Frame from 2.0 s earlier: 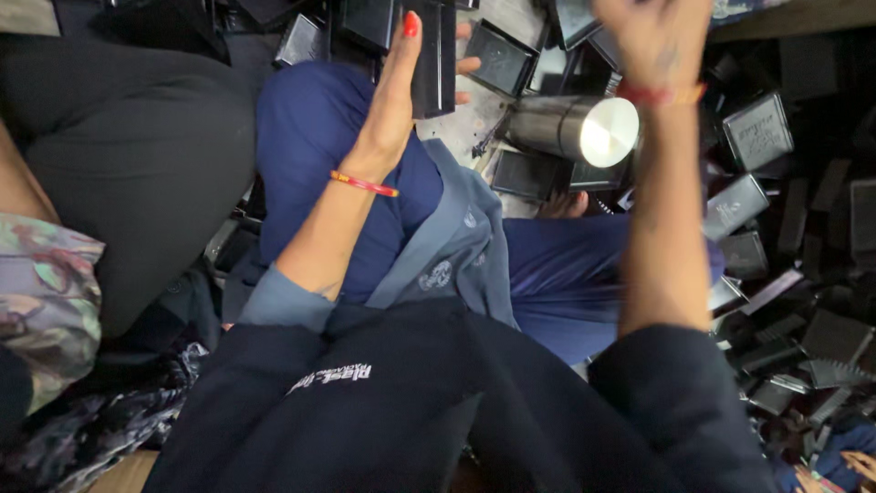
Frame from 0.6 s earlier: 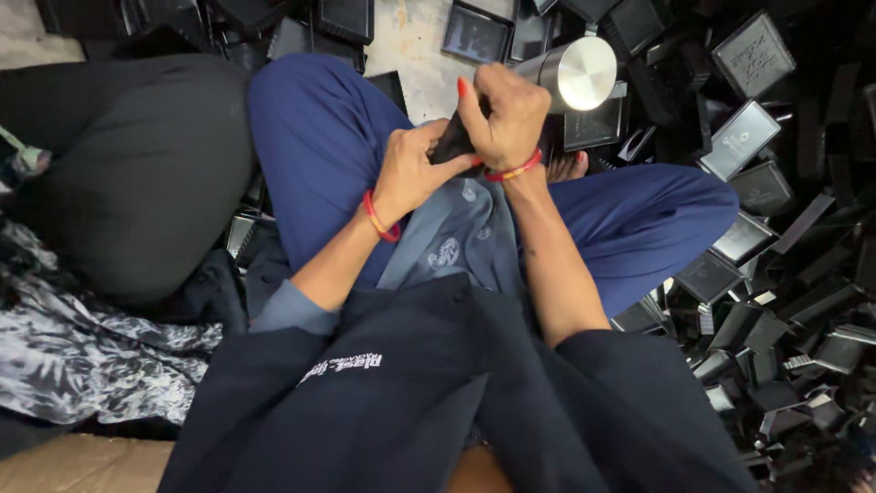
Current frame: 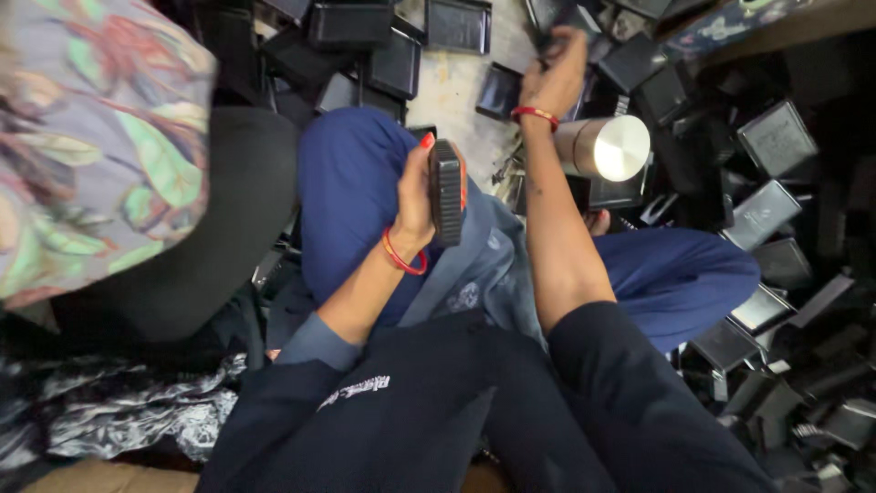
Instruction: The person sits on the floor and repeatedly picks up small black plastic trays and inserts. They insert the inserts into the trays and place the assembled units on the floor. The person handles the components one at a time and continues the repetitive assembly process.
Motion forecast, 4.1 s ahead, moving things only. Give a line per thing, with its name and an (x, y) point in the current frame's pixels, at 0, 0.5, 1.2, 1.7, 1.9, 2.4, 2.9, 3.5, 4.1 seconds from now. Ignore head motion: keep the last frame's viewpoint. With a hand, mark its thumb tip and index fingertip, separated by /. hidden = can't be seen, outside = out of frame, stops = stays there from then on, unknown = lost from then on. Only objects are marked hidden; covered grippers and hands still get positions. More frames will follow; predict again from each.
black plastic case: (446, 192) (448, 224) (445, 221) (460, 249) (446, 246) (452, 244) (461, 244) (435, 218) (447, 233)
black plastic tray: (564, 38) (468, 150) (470, 148) (485, 179) (480, 189) (485, 180) (475, 220) (450, 192) (472, 215)
black plastic lid: hidden hidden (545, 31) (504, 187) (509, 195) (496, 185) hidden hidden hidden
black plastic tray: (501, 92) (501, 92) (501, 92) (501, 92) (501, 92) (501, 92) (501, 92) (501, 92) (468, 120)
left hand: (427, 140)/(460, 165) (455, 147)/(471, 155) (444, 141)/(464, 165) (490, 187)/(501, 158) (480, 186)/(497, 170) (483, 183)/(497, 169) (458, 195)/(451, 147) (413, 147)/(437, 139) (464, 163)/(458, 123)
right hand: (531, 55)/(556, 29) (492, 197)/(487, 161) (519, 16)/(557, 1) (504, 184)/(515, 140) (512, 187)/(516, 145) (497, 185)/(512, 143) (451, 270)/(498, 217) (495, 142)/(510, 111) (468, 156)/(473, 145)

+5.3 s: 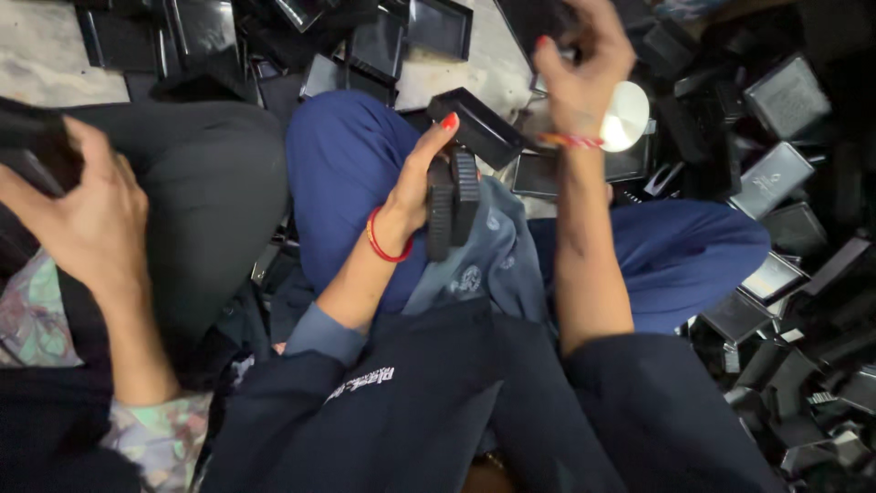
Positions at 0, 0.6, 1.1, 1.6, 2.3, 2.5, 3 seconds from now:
black plastic case: (439, 212) (442, 249) (445, 244) (449, 244) (449, 202) (451, 197) (492, 199)
black plastic tray: (464, 194) (475, 243) (482, 226) (490, 226) (469, 181) (467, 173) (502, 169)
black plastic tray: (479, 127) (499, 190) (505, 185) (506, 188) (525, 171) (498, 175) (508, 143)
black plastic lid: (541, 27) (520, 194) (541, 191) (522, 188) hidden hidden hidden
left hand: (454, 122)/(470, 139) (491, 205)/(506, 162) (494, 180)/(512, 166) (498, 180)/(510, 165) (434, 121)/(467, 105) (422, 120)/(457, 103) (512, 224)/(494, 117)
right hand: (537, 42)/outside (514, 208)/(535, 186) (547, 174)/(534, 136) (521, 174)/(521, 136) (518, 191)/(543, 168) (477, 233)/(527, 177) (474, 226)/(507, 155)

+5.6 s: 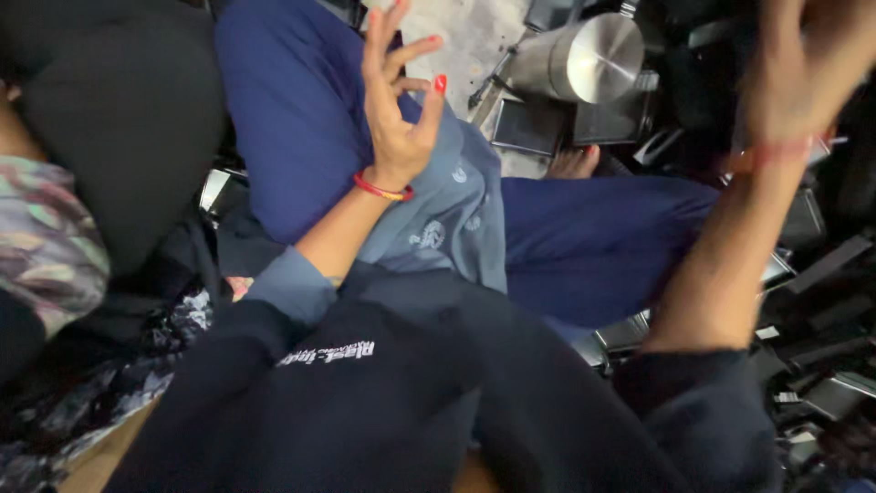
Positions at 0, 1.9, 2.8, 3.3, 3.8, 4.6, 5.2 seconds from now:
black plastic case: hidden (443, 107) (476, 121) (456, 126) (441, 120) (446, 146) (394, 145)
left hand: (432, 87)/(377, 25) (403, 60)/(459, 70) (443, 86)/(465, 68) (434, 73)/(452, 57) (424, 66)/(444, 55) (436, 101)/(450, 86) (358, 57)/(424, 72)
right hand: outside (585, 72)/(616, 64) (455, 142)/(500, 85) (465, 116)/(488, 83) (450, 99)/(466, 83) (457, 87)/(466, 84) (542, 70)/outside

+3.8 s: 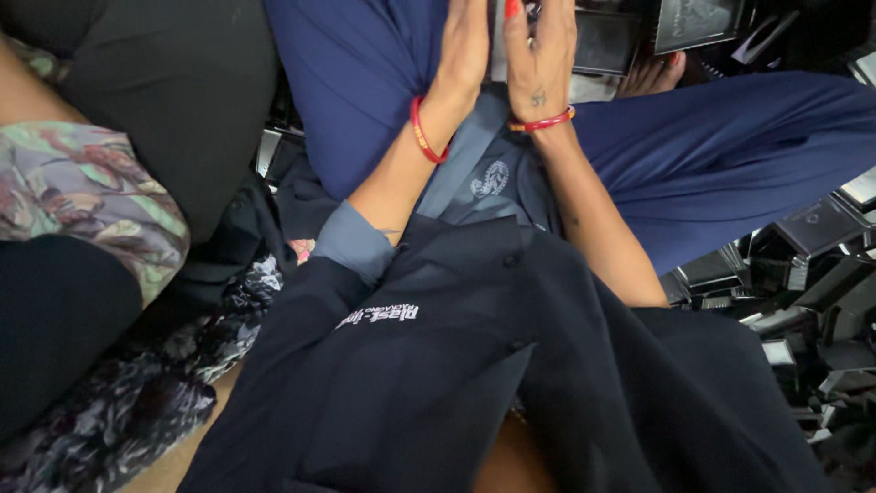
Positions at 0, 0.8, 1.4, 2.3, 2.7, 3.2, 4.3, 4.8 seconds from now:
black plastic case: (498, 41) (519, 60) (460, 68) (479, 57) (485, 63) (502, 82) (489, 89) (495, 104)
black plastic tray: hidden hidden hidden hidden hidden outside outside (538, 19)
black plastic lid: hidden hidden hidden hidden hidden hidden outside (630, 10)
left hand: outside (510, 4)/outside outside outside outside outside outside (545, 38)/(551, 7)
right hand: (514, 9)/outside outside outside outside outside outside (596, 20)/outside outside

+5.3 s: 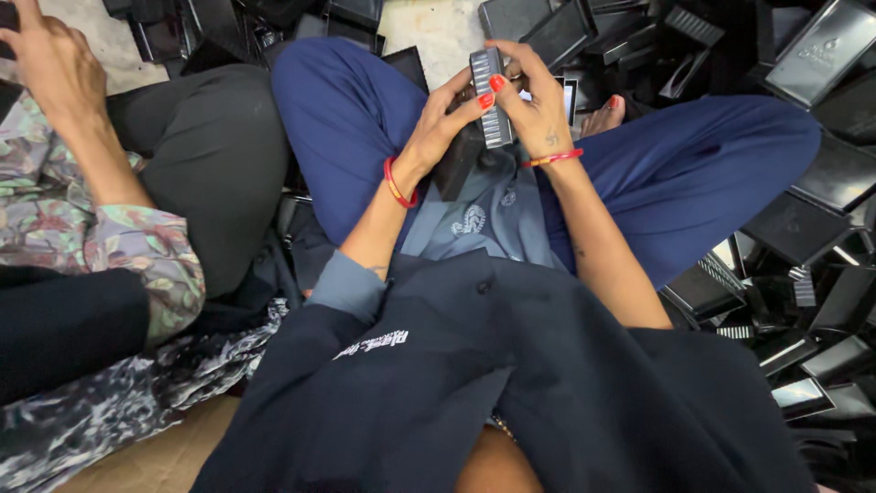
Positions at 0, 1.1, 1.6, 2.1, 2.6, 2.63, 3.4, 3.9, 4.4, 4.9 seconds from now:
black plastic case: (457, 162) (460, 120) (464, 114) (485, 132) (457, 130) (454, 129) (401, 148) (363, 149) (388, 140) (441, 140)
black plastic tray: (490, 99) (473, 109) (488, 109) (505, 125) (479, 123) (478, 122) (428, 132) (395, 129) (418, 127) (462, 137)
black plastic tray: hidden hidden (554, 29) (495, 50) (459, 43) (458, 43) (389, 53) (335, 58) (377, 50) (468, 70)
black plastic lid: hidden hidden hidden hidden hidden hidden (550, 25) (429, 16) (437, 20) hidden
left hand: (486, 101)/(497, 70) (423, 52)/(453, 63) (440, 30)/(486, 27) (481, 45)/(500, 24) (417, 37)/(476, 15) (415, 37)/(474, 14) (337, 56)/(393, 6) (293, 68)/(357, 9) (327, 53)/(397, 3) (451, 66)/(484, 35)
right hand: (496, 84)/(497, 49) (454, 144)/(488, 96) outside (504, 48)/(494, 27) outside outside outside/(565, 26) outside (476, 58)/outside (556, 13)/outside

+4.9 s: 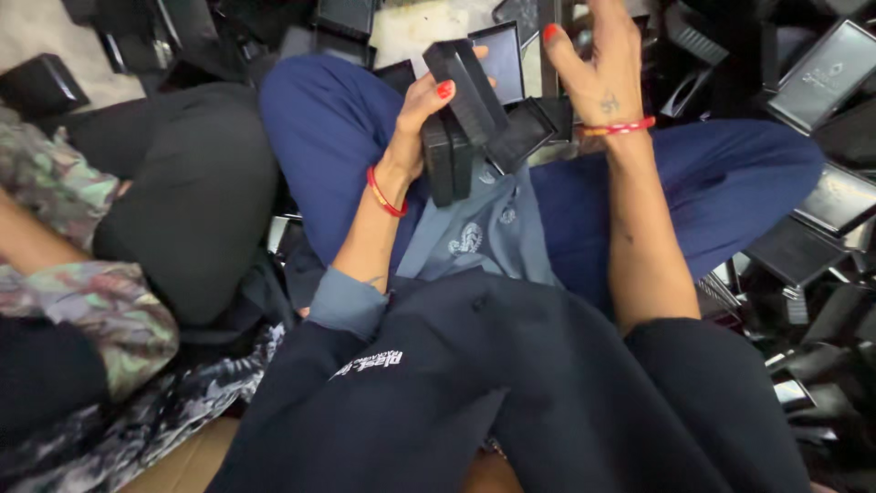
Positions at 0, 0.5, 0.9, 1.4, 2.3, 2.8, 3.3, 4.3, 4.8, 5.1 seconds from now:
black plastic case: (438, 162) (444, 180) (429, 166) (410, 122) (467, 128) hidden hidden hidden hidden hidden
black plastic tray: (460, 159) (468, 156) (452, 143) (426, 103) (473, 100) hidden hidden hidden hidden hidden
black plastic tray: (467, 90) (499, 99) (469, 89) (441, 81) (479, 68) hidden hidden hidden hidden hidden
black plastic tray: hidden hidden hidden hidden hidden hidden hidden (515, 47) (493, 30) (446, 77)
left hand: (450, 89)/(483, 52) (485, 97)/(494, 75) (448, 66)/(457, 40) (351, 47)/(372, 18) (516, 152)/(465, 46) unknown
right hand: (558, 30)/(573, 16) (512, 85)/(504, 32) (484, 66)/(476, 31) (424, 167)/(463, 69) (438, 172)/(462, 77) (474, 164)/(460, 115) (536, 104)/(550, 56) (512, 56)/(513, 30) (506, 52)/(514, 7) (505, 18)/(492, 22)

